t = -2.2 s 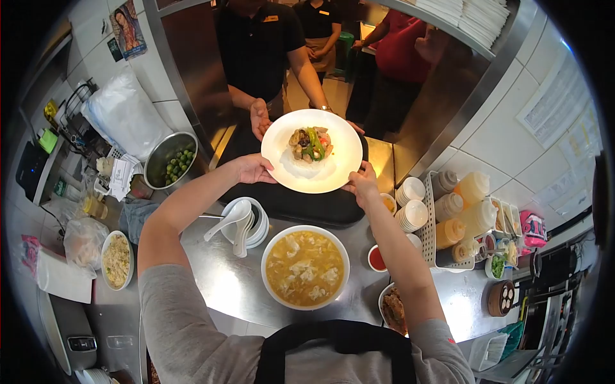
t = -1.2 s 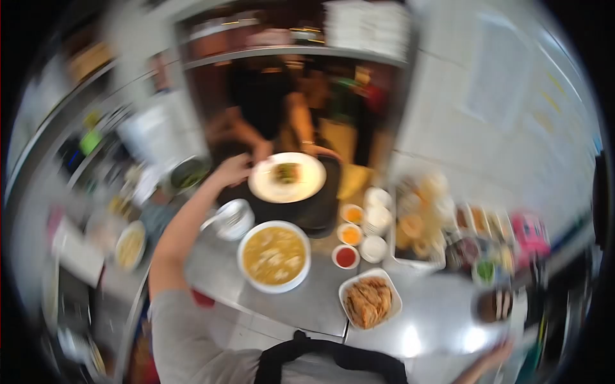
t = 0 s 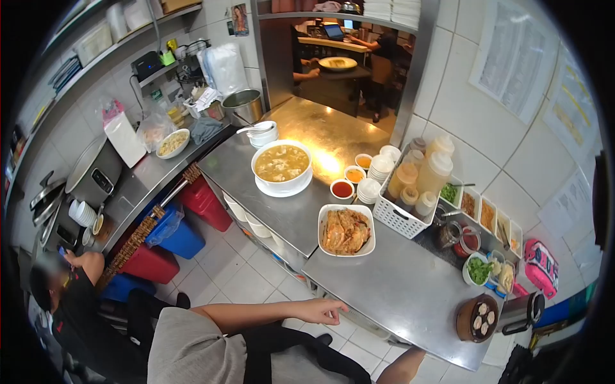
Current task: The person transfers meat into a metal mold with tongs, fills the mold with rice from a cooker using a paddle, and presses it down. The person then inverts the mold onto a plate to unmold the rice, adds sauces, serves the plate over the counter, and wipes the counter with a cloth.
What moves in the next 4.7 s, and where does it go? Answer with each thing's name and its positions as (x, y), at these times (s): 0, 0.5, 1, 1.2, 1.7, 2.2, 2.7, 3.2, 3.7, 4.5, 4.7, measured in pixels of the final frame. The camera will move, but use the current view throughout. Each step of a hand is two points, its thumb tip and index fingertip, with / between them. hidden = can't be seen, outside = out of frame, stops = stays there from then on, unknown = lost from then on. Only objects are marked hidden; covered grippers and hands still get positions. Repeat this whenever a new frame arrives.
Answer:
small plain white plate: hidden hidden (410, 345) (380, 370) (406, 333) (438, 319) (328, 143) (307, 116) (298, 121) stops
bamboo steamer with dumplings: (478, 319) (478, 319) (478, 319) (478, 319) (478, 316) (487, 307) (334, 123) (308, 106) (304, 118) (297, 113) (297, 113)
left hand: (337, 321)/(346, 309) (358, 341)/(366, 332) (353, 335)/(355, 328) (376, 352)/(375, 346) (389, 323)/(400, 308) (426, 284)/(432, 283) (297, 102)/(310, 108) (289, 85)/(300, 101) (283, 75)/(285, 87) (201, 161)/(209, 160) (186, 144)/(194, 138)
right hand: (434, 326)/(438, 326) (439, 321)/(443, 322) (423, 350)/(428, 351) (397, 382)/(406, 378) (492, 325)/(495, 317) (517, 307)/(520, 288) (360, 99)/(364, 100) (321, 95)/(326, 99) (315, 110)/(320, 113) (270, 111)/(274, 105) (228, 85)/(230, 78)

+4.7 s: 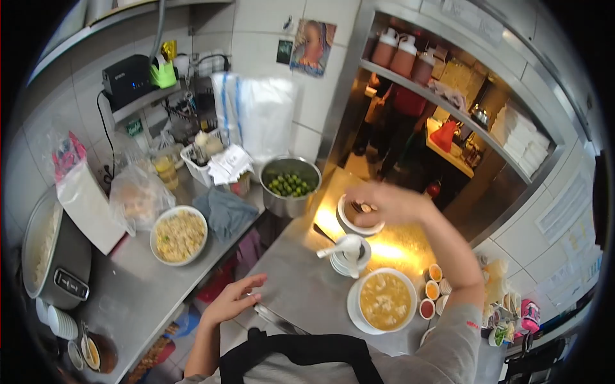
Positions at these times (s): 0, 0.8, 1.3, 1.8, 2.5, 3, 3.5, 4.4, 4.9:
white paper order slip: hidden (276, 127) (233, 132) (230, 157) hidden hidden hidden hidden hidden
gray-blue wiping cloth: (227, 211) (227, 211) (227, 211) (227, 211) (227, 211) (227, 211) (226, 204) outside (475, 339)
left hand: (259, 294)/(262, 275) (227, 181)/(255, 175) (230, 122)/(228, 115) (228, 158)/(223, 142) (326, 358)/(325, 337) (251, 320)/(243, 305) (224, 208)/(223, 204) outside outside
right hand: (360, 213)/(351, 191) (308, 135)/(295, 121) (439, 323)/(447, 306) (441, 383)/(451, 375) (493, 344)/(496, 337) (502, 335)/(506, 324) (444, 338)/(449, 324) outside (469, 348)/(480, 339)

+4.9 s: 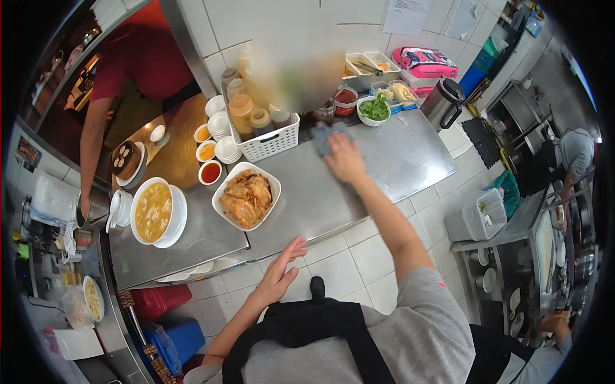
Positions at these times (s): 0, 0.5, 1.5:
gray-blue wiping cloth: (332, 139) (405, 125) (231, 294)
left hand: (300, 266)/(298, 234) (312, 258)/(309, 235) (196, 326)/(188, 309)
right hand: (327, 157)/(333, 135) (402, 133)/(410, 121) (244, 296)/(230, 292)

